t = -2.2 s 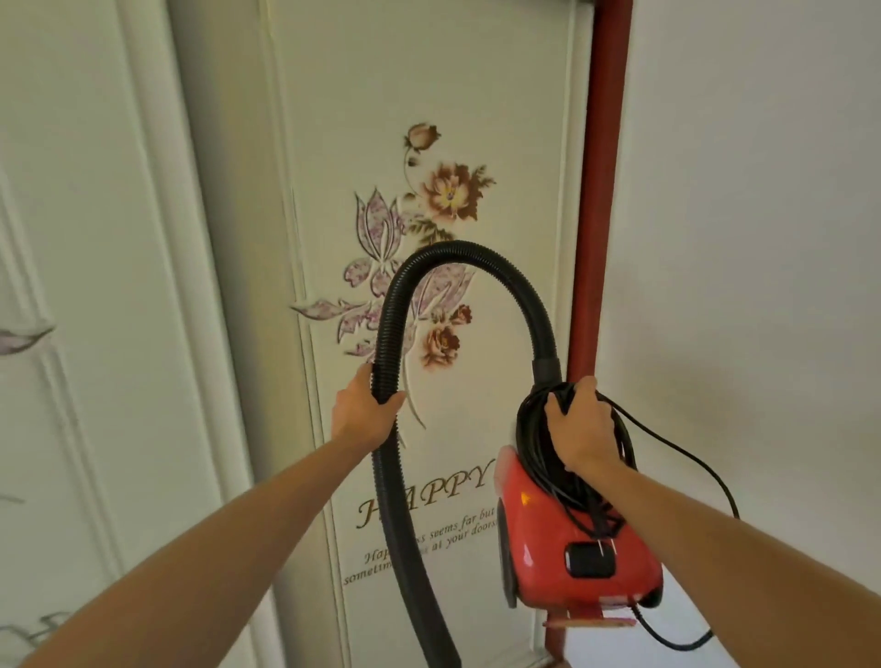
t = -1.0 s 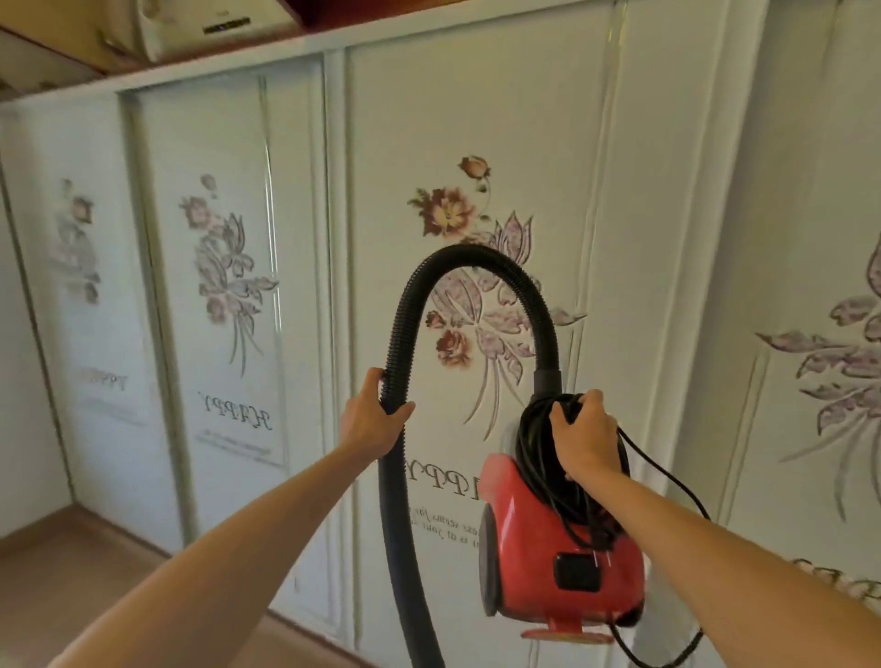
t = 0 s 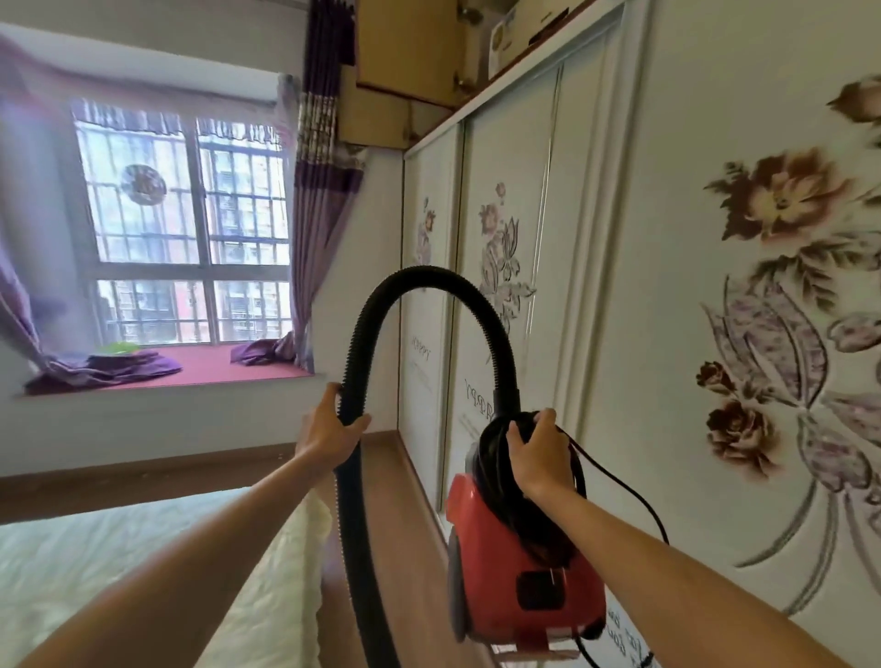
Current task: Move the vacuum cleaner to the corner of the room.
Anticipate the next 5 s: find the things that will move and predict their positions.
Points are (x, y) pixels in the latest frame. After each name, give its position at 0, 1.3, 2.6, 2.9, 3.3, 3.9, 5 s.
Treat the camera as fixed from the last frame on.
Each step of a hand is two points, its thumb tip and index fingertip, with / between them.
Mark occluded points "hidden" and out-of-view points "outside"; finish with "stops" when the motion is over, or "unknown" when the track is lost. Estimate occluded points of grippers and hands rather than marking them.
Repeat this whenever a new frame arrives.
red canister vacuum cleaner: (524, 544) (451, 396) (399, 349) (386, 341) (378, 335) (358, 322) (263, 318)
black ribbed vacuum hose: (374, 310) (349, 284) (323, 279) (318, 275) (313, 278) (290, 276) (183, 281)
black power plug with cord: (557, 556) (465, 397) (409, 350) (395, 341) (385, 335) (365, 322) (270, 317)
left hand: (370, 416)/(347, 391) (349, 348)/(331, 336) (326, 318)/(314, 311) (320, 313)/(309, 306) (314, 311)/(305, 305) (297, 305)/(285, 301) (201, 311)/(187, 310)
right hand: (515, 420)/(531, 425) (441, 334)/(452, 337) (389, 312)/(397, 312) (379, 305)/(386, 308) (369, 303)/(376, 305) (345, 297)/(350, 298) (244, 296)/(249, 296)

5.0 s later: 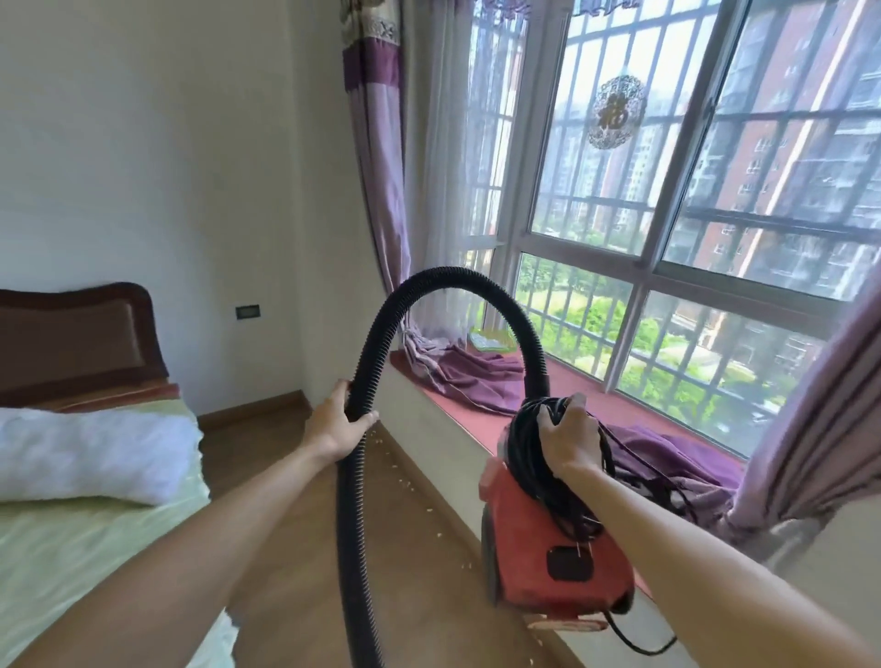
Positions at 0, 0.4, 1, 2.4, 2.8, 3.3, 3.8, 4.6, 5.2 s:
red canister vacuum cleaner: (555, 521) (452, 428) (369, 376) (315, 321) (347, 309) (389, 316) (382, 350) (368, 472) (362, 525)
black ribbed vacuum hose: (390, 314) (317, 287) (236, 270) (236, 238) (288, 231) (360, 249) (402, 290) (404, 406) (399, 462)
black power plug with cord: (582, 532) (470, 424) (385, 372) (321, 315) (350, 302) (379, 305) (368, 338) (357, 471) (347, 528)
left hand: (378, 413)/(356, 394) (311, 373)/(287, 357) (239, 351)/(222, 344) (231, 292)/(222, 286) (278, 278)/(270, 273) (344, 289)/(341, 283) (376, 329)/(381, 320) (365, 432)/(373, 422) (356, 486)/(365, 477)
right hand: (545, 408)/(564, 413) (439, 353)/(454, 355) (350, 320)/(361, 323) (313, 285)/(320, 288) (351, 280)/(358, 283) (411, 300)/(417, 302) (425, 347)/(429, 354) (394, 474)/(399, 486) (384, 531)/(385, 538)

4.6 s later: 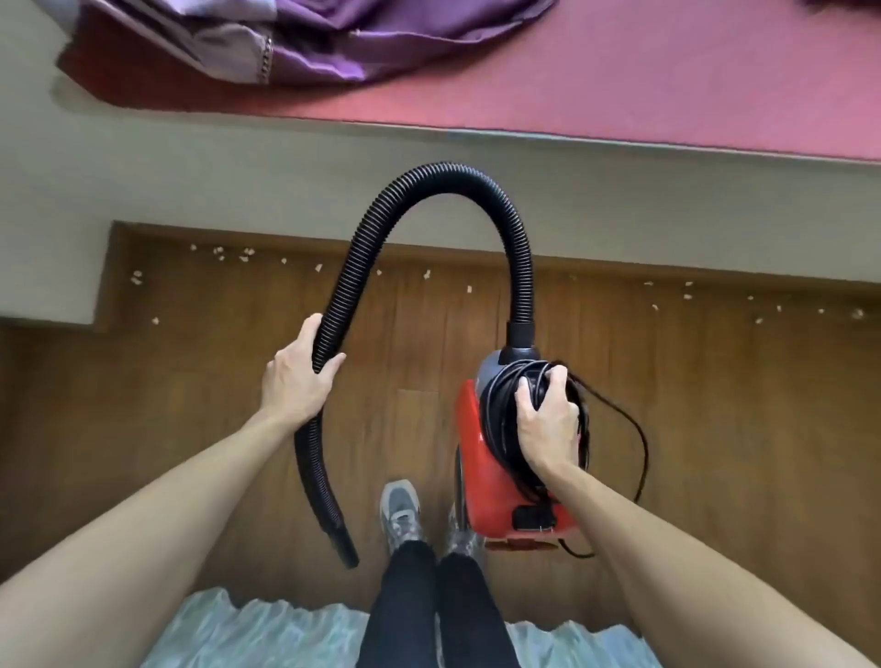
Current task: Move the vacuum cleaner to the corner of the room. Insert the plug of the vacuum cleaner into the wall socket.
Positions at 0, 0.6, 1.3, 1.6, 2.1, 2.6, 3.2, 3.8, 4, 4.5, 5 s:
red canister vacuum cleaner: (518, 448) (500, 454) (497, 449) stops
black ribbed vacuum hose: (374, 223) (408, 294) (403, 315) (400, 314) (401, 325) (424, 329) stops
black power plug with cord: (545, 504) (511, 499) (497, 496) stops
left hand: (340, 351)/(318, 312) (378, 391)/(369, 365) (392, 404)/(381, 382) (391, 405)/(378, 385) (391, 413)/(378, 391) (389, 360)/(356, 326) outside unknown
right hand: (528, 377)/(548, 378) (506, 405)/(517, 408) (496, 409)/(506, 414) (498, 406)/(507, 410) (502, 412)/(514, 412) (497, 377)/(527, 363) outside unknown

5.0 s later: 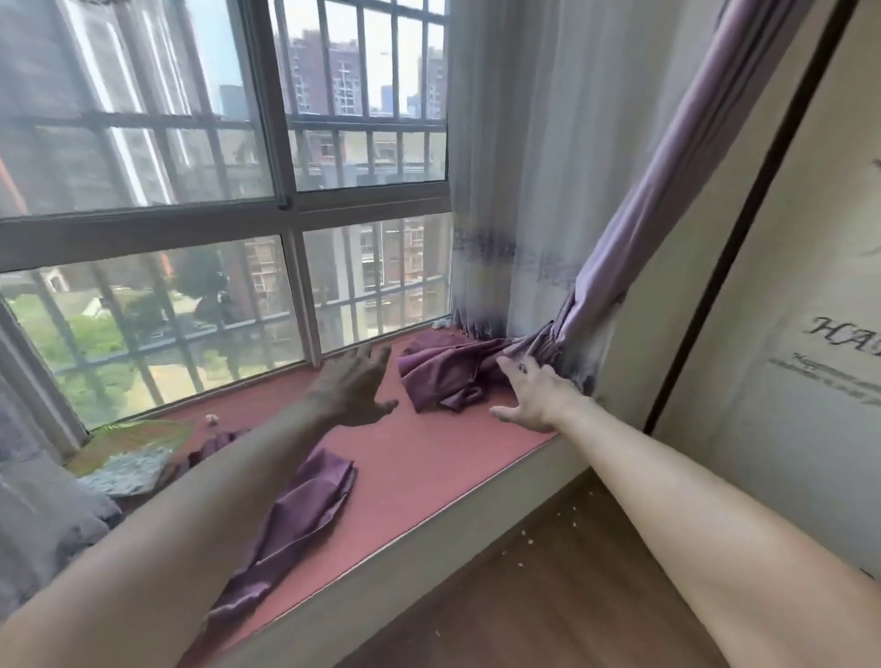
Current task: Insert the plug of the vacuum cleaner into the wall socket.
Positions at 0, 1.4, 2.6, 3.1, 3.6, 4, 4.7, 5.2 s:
left hand: (400, 401)/(387, 340) (557, 544)/(559, 481) outside outside outside outside outside outside
right hand: (490, 409)/(502, 356) (682, 620)/(713, 567) outside outside outside outside outside outside

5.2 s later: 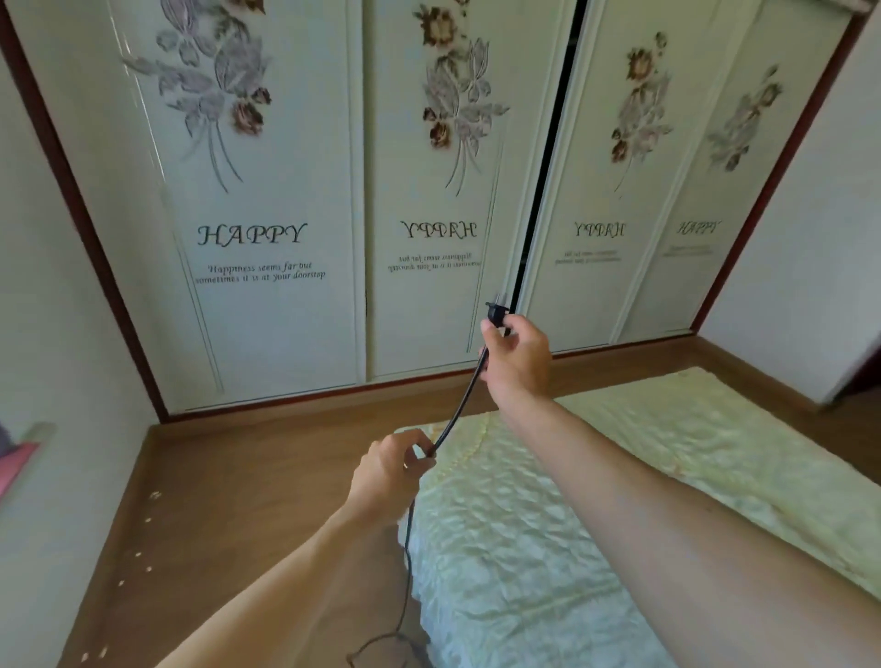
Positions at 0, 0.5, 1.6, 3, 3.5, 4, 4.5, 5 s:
black power plug with cord: (497, 314) (802, 120) hidden hidden hidden hidden hidden hidden
left hand: (428, 456)/(434, 458) (677, 347)/(673, 349) unknown
right hand: (485, 318)/(488, 325) (804, 120)/(790, 133) unknown

